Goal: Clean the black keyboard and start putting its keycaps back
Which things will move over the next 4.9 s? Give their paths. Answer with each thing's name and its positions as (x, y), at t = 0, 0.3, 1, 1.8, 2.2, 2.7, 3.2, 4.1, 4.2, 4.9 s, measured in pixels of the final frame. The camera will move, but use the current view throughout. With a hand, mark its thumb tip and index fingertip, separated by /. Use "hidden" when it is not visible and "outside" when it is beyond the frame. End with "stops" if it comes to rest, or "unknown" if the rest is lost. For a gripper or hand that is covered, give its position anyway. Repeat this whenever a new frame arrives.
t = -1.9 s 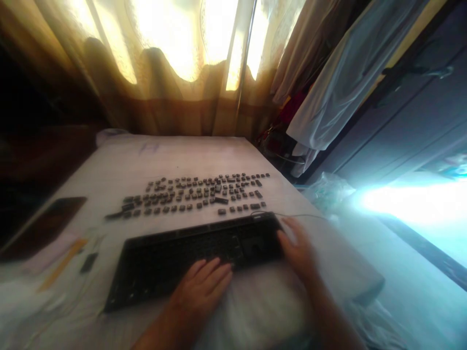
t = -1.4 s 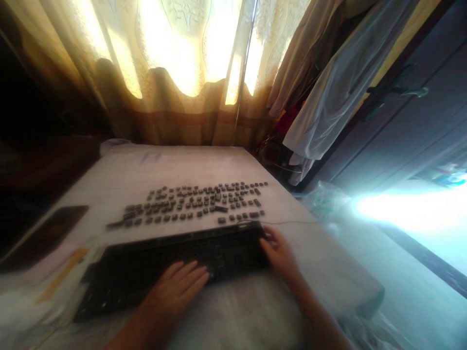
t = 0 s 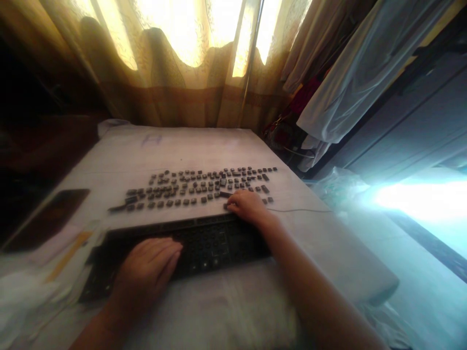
small black keycap: (226, 206) (227, 206) (227, 205) (227, 260) (224, 263) (224, 260) (228, 261) stops
left hand: (175, 254)/(180, 249) (175, 255)/(181, 250) (174, 255)/(180, 249) (197, 272)/(204, 265) (214, 287)/(221, 272) (218, 290)/(225, 266) stops
right hand: (227, 206)/(227, 206) (228, 207)/(226, 203) (229, 209)/(227, 205) (232, 260)/(227, 254) (230, 262)/(225, 257) (228, 262)/(223, 258) (234, 264)/(228, 261) (235, 264)/(229, 262) (235, 263)/(229, 263) (239, 259)/(232, 257)

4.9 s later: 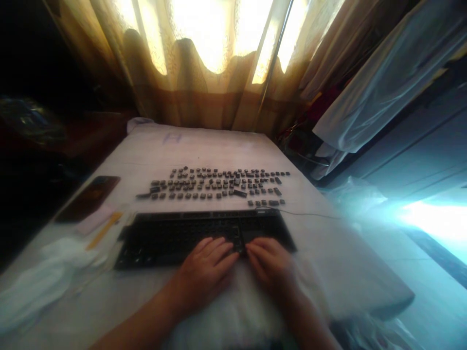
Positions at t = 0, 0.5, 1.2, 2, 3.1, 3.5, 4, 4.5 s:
small black keycap: (250, 203) (250, 203) (251, 202) (255, 233) (254, 250) stops
left hand: (231, 275)/(238, 256) (225, 267)/(235, 254) (214, 259)/(223, 253) (216, 258)/(223, 251) (222, 262)/(230, 254) (250, 272)/(253, 251) (251, 271)/(252, 251) (246, 267)/(252, 252)
right hand: (252, 249)/(246, 247) (264, 218)/(258, 216) (251, 203)/(247, 200) (257, 236)/(252, 230) (260, 255)/(252, 247) stops

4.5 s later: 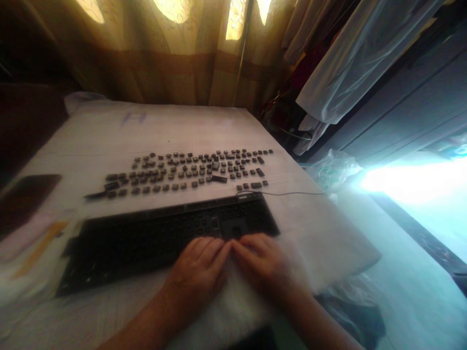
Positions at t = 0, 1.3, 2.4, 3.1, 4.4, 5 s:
small black keycap: (231, 241) (235, 240) (221, 255) (240, 240) (230, 241) (230, 242)
left hand: (225, 266)/(231, 246) (221, 265)/(229, 249) (216, 263)/(219, 248) (218, 263)/(220, 245) (220, 262)/(230, 246) (220, 261)/(226, 244)
right hand: (240, 250)/(232, 243) (244, 242)/(233, 236) (225, 259)/(219, 247) (245, 245)/(239, 237) (233, 245)/(228, 242) (235, 243)/(232, 242)

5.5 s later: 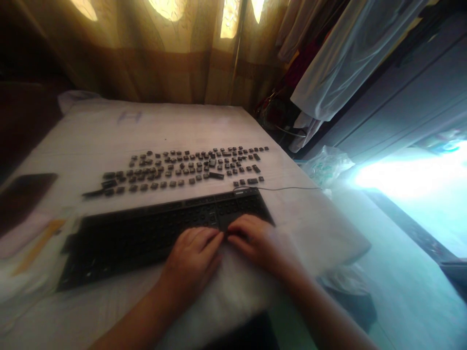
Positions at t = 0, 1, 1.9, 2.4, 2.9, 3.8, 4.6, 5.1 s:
right hand: (232, 236)/(226, 232) (233, 234)/(225, 230) (233, 237)/(224, 232) (239, 238)/(228, 232) (241, 244)/(229, 235) stops

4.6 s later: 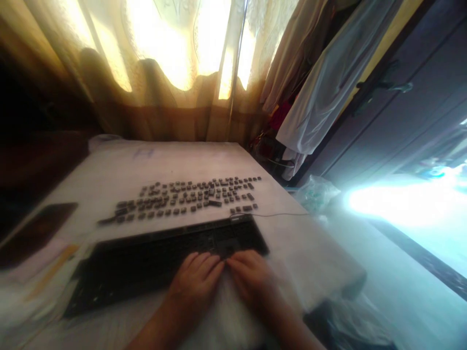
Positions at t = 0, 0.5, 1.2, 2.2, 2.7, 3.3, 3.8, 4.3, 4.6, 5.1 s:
small black keycap: (232, 211) (232, 211) (232, 211) (232, 206) (234, 240) (233, 252) (230, 261) (230, 258) (229, 258) (236, 253)
right hand: (238, 268)/(225, 262) (237, 268)/(224, 262) (233, 211)/(234, 204) (234, 207)/(229, 208) (237, 241)/(229, 243) (237, 254)/(230, 258) (235, 261)/(229, 265) (235, 260)/(228, 259) (236, 262)/(225, 257) (242, 255)/(233, 251)

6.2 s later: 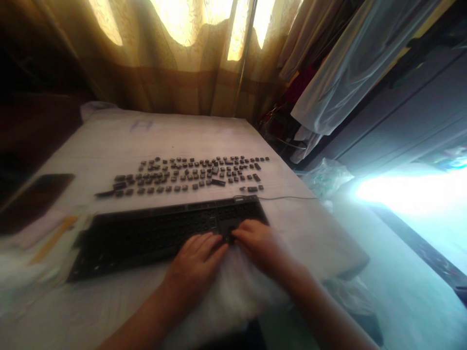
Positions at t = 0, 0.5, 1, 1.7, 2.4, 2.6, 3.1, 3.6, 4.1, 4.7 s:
small black keycap: (243, 190) (243, 190) (243, 190) (243, 190) (243, 190) (243, 190) (243, 190) (243, 190) (242, 189) (241, 206)
left hand: (215, 258)/(228, 247) (224, 257)/(234, 241) (225, 257)/(233, 240) (225, 254)/(234, 240) (226, 255)/(234, 241) (224, 253)/(233, 241) (223, 255)/(232, 242) stops
right hand: (238, 239)/(231, 239) (236, 239)/(229, 235) (244, 240)/(233, 234) (243, 242)/(232, 234) (243, 242)/(234, 235) (244, 241)/(234, 235) (245, 242)/(233, 236) (254, 201)/(247, 200) (240, 187)/(242, 188) (243, 208)/(239, 203)

